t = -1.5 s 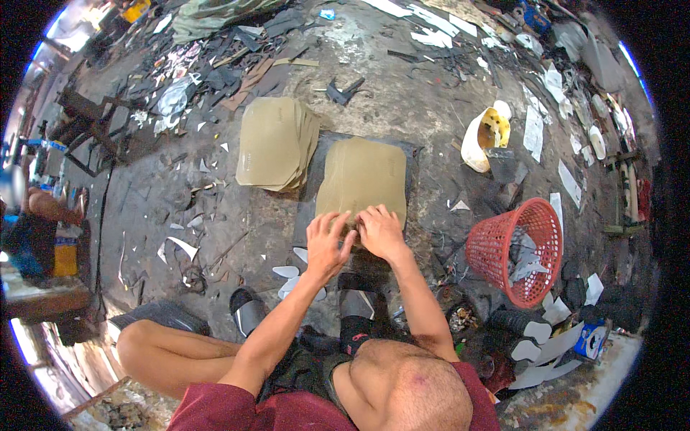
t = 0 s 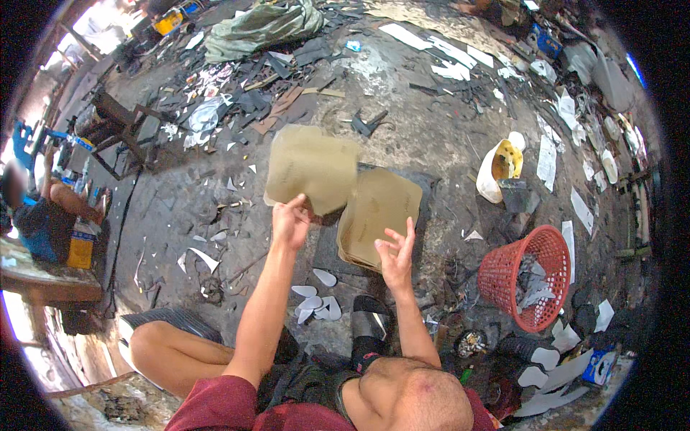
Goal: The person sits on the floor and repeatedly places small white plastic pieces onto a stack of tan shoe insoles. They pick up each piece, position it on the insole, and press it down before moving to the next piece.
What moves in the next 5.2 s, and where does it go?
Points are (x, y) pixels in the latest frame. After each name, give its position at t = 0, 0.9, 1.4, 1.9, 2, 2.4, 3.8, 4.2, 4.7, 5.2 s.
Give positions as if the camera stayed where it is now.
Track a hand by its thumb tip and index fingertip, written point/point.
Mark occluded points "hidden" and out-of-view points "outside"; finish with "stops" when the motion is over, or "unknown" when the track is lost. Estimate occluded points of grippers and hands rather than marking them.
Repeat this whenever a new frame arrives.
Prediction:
tan insole sheet: (313, 168) (294, 166) stops
tan insole sheet: (378, 215) (378, 215) (376, 217) (375, 221) (378, 225) (385, 252) (437, 176) (390, 214) (388, 212) (384, 212)
small white plastic piece: (325, 277) (325, 277) (325, 277) (325, 277) hidden hidden (369, 239) hidden hidden hidden
left hand: (304, 199)/(299, 184) (292, 203)/(274, 197) (379, 287)/(370, 265) (362, 289)/(362, 269) (344, 286)/(345, 267) (328, 289)/(331, 274) (364, 255)/(367, 244) (359, 258)/(361, 247) (362, 257)/(363, 249) (368, 267)/(364, 260)
right hand: (376, 243)/(408, 219) (408, 196)/(417, 185) (392, 216)/(390, 211) (406, 278)/(398, 275) (416, 275)/(408, 276) (441, 218)/(435, 219) (450, 217)/(451, 202) (377, 255)/(375, 241) (378, 250)/(378, 242) (375, 256)/(375, 252)

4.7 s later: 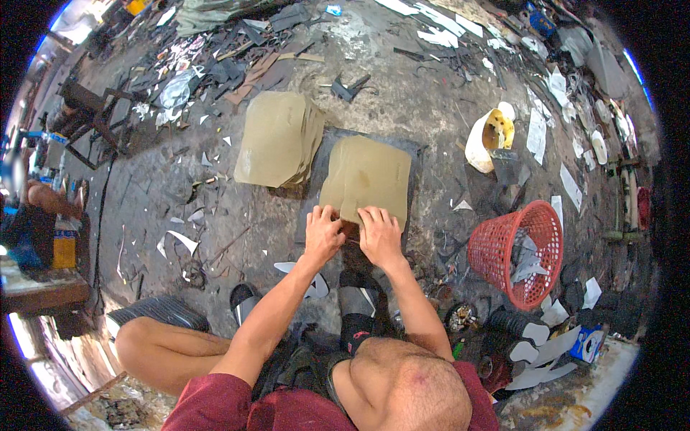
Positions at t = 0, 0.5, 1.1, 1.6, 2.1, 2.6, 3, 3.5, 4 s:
tan insole sheet: (373, 181) (368, 181) (364, 187) (367, 203) (376, 197) (364, 183) (397, 160) (372, 179) (369, 179)
small white plastic piece: (285, 266) (285, 266) (285, 266) (285, 266) (293, 267) (316, 216) (355, 209) (355, 210) (352, 220)
left hand: (346, 230)/(347, 221) (353, 239)/(349, 232) (356, 225)/(346, 210) (350, 219)/(353, 221) (287, 264)/(291, 253) (322, 234)/(320, 221) (348, 224)/(350, 213) (348, 231)/(349, 218) (357, 241)/(351, 230)
right hand: (363, 222)/(363, 213) (360, 228)/(360, 223) (389, 206)/(397, 192) (376, 227)/(428, 181) (394, 190)/(404, 179) (359, 233)/(360, 216) (387, 215)/(384, 199) (374, 216)/(373, 205) (364, 219)/(365, 211)

